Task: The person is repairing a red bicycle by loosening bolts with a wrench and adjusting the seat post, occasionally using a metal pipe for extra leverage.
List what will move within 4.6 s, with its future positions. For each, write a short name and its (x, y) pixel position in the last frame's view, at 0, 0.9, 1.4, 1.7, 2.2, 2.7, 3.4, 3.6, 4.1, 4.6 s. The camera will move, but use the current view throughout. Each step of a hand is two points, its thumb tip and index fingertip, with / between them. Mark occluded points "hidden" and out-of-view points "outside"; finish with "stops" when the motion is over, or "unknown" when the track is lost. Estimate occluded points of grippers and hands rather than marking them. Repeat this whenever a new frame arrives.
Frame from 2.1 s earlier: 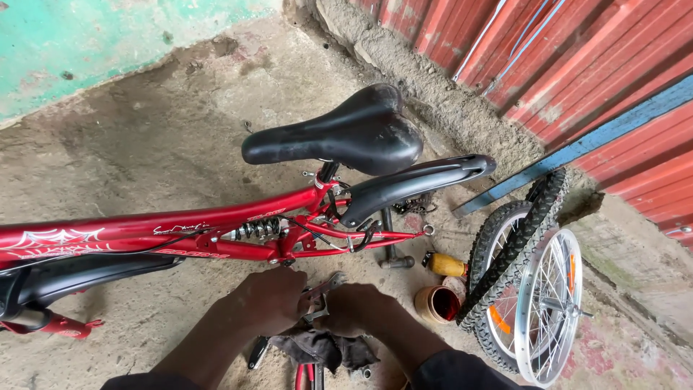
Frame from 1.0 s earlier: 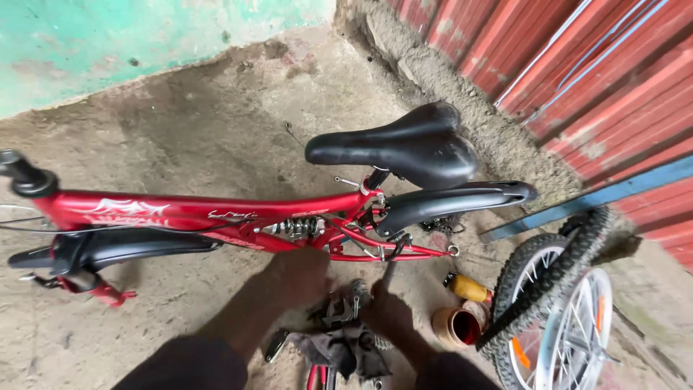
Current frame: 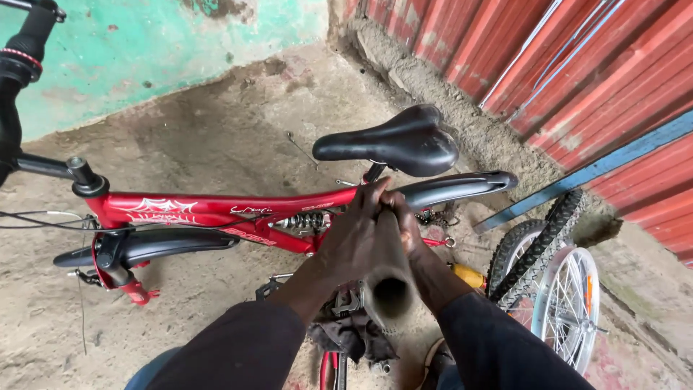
hammer with metal pipe handle: (389, 255) (440, 285) (442, 279) (441, 273) (443, 269) (450, 268) (443, 256) (440, 249) (445, 242) (446, 242)
left hand: (378, 232)/(387, 183) (419, 251)/(414, 174) (422, 251)/(414, 179) (421, 245)/(413, 176) (423, 247)/(416, 179) (429, 247)/(421, 179) (423, 242)/(417, 175) stops
right hand: (391, 195)/(380, 212) (391, 199)/(390, 201) (397, 192)/(397, 202) (394, 194)/(395, 203) (403, 193)/(399, 207) (399, 190)/(395, 205) (393, 197)/(394, 207) (399, 193)/(397, 205) (407, 191)/(402, 206) (399, 192)/(397, 205)

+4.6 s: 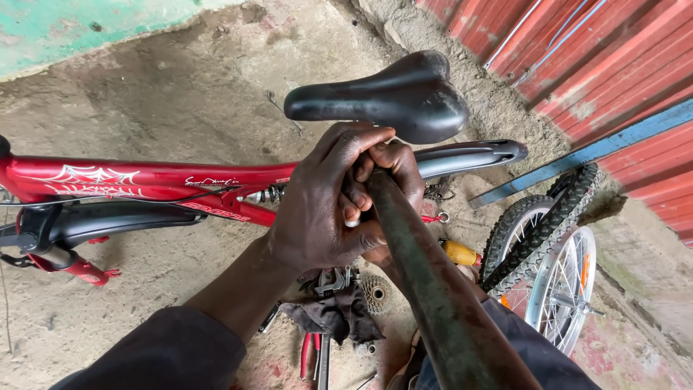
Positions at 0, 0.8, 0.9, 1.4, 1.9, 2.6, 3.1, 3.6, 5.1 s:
hammer with metal pipe handle: hidden (381, 231) (379, 245) (384, 287) stops
left hand: (399, 233)/(391, 133) (322, 235)/(320, 204) (325, 235)/(321, 207) (328, 239)/(323, 214) (305, 209)/(292, 189) (316, 238)/(304, 216) (319, 233)/(306, 216) (330, 204)/(319, 208) (337, 237)/(320, 239)
right hand: (372, 156)/(370, 174) (375, 261)/(374, 253) (379, 262)/(377, 248) (367, 246)/(365, 240) (384, 173)/(400, 159) (337, 222)/(348, 204) (334, 223)/(346, 211) (340, 200)/(347, 205) (343, 235)/(346, 233)

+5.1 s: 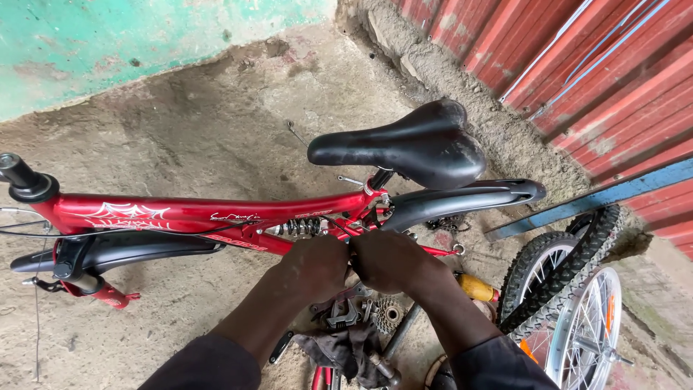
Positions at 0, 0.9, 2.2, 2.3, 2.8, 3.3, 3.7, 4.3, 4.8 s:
hammer with metal pipe handle: (400, 334) (400, 334) (414, 301) (412, 290) (401, 252) (353, 210) (355, 228) (423, 277) (428, 271)
left hand: (355, 270)/(338, 270) (335, 250)/(330, 241) (344, 269)/(326, 254) (345, 272)/(326, 260) (379, 312)/(353, 307) (439, 243)/(438, 199) (427, 252)/(422, 211) (396, 259)/(395, 228) (361, 179)/(359, 159)
right hand: (361, 270)/(364, 267) (362, 251)/(367, 249) (386, 318)/(395, 314) (392, 293)/(409, 285) (473, 214)/(465, 242) (442, 203)/(426, 225) (427, 200)/(410, 206) (408, 195)/(398, 225) (423, 178)/(413, 198)

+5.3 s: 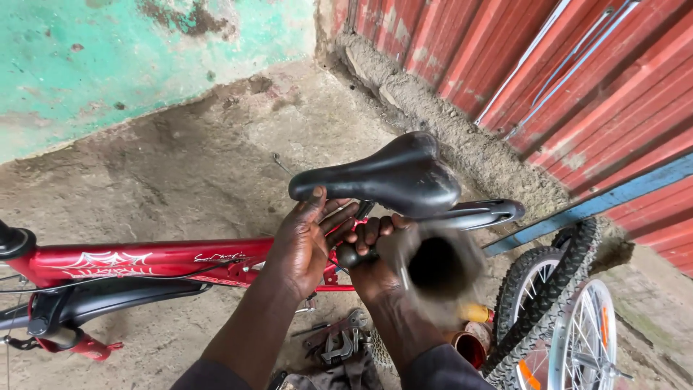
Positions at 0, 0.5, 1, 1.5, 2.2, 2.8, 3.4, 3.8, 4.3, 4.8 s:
hammer with metal pipe handle: (417, 258) (307, 223) (298, 199) (387, 314) (405, 293) (403, 291) (414, 289) (417, 296) stops
left hand: (319, 188)/(329, 197) (324, 193)/(355, 209) (342, 190)/(345, 189) (333, 187)/(340, 209) (334, 186)/(355, 202) (329, 183)/(338, 208) (332, 184)/(345, 202) (333, 186)/(342, 208) (332, 184)/(339, 211) (329, 182)/(342, 205)
right hand: (379, 231)/(388, 235) (375, 227)/(365, 233) (378, 230)/(362, 230) (372, 221)/(375, 228) (385, 212)/(375, 223) (384, 212)/(372, 223) (393, 207)/(381, 219) (390, 208)/(379, 219) (390, 209)/(377, 221) (382, 215)/(375, 222)

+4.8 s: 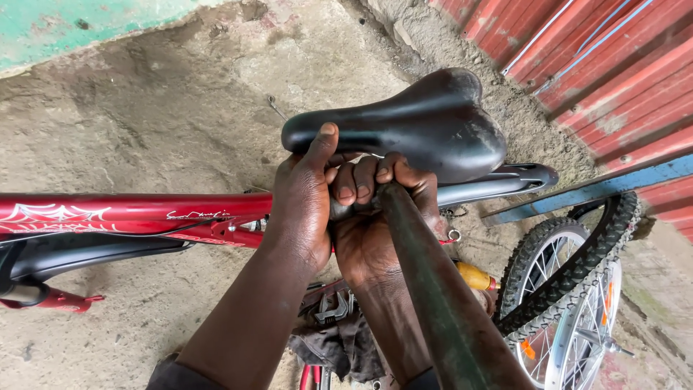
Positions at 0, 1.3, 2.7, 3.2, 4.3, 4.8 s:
left hand: (334, 129)/(349, 159) (334, 126)/(359, 158) (337, 127)/(358, 161) (339, 127)/(359, 159) (342, 128)/(367, 156) (341, 131)/(366, 159)

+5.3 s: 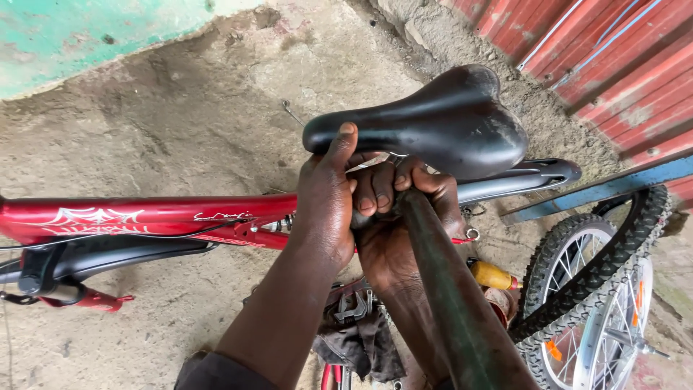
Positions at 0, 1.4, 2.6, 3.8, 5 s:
hammer with metal pipe handle: (453, 282) (433, 261) (434, 316) stops
left hand: (351, 127)/(376, 155) (398, 170)/(392, 184) (311, 133)/(315, 152) (317, 307)/(301, 293) (371, 260)/(351, 221)
right hand: (423, 172)/(410, 187) (424, 277)/(429, 257) (473, 171)/(467, 165) (513, 158)/(493, 156) (474, 233)/(485, 194)

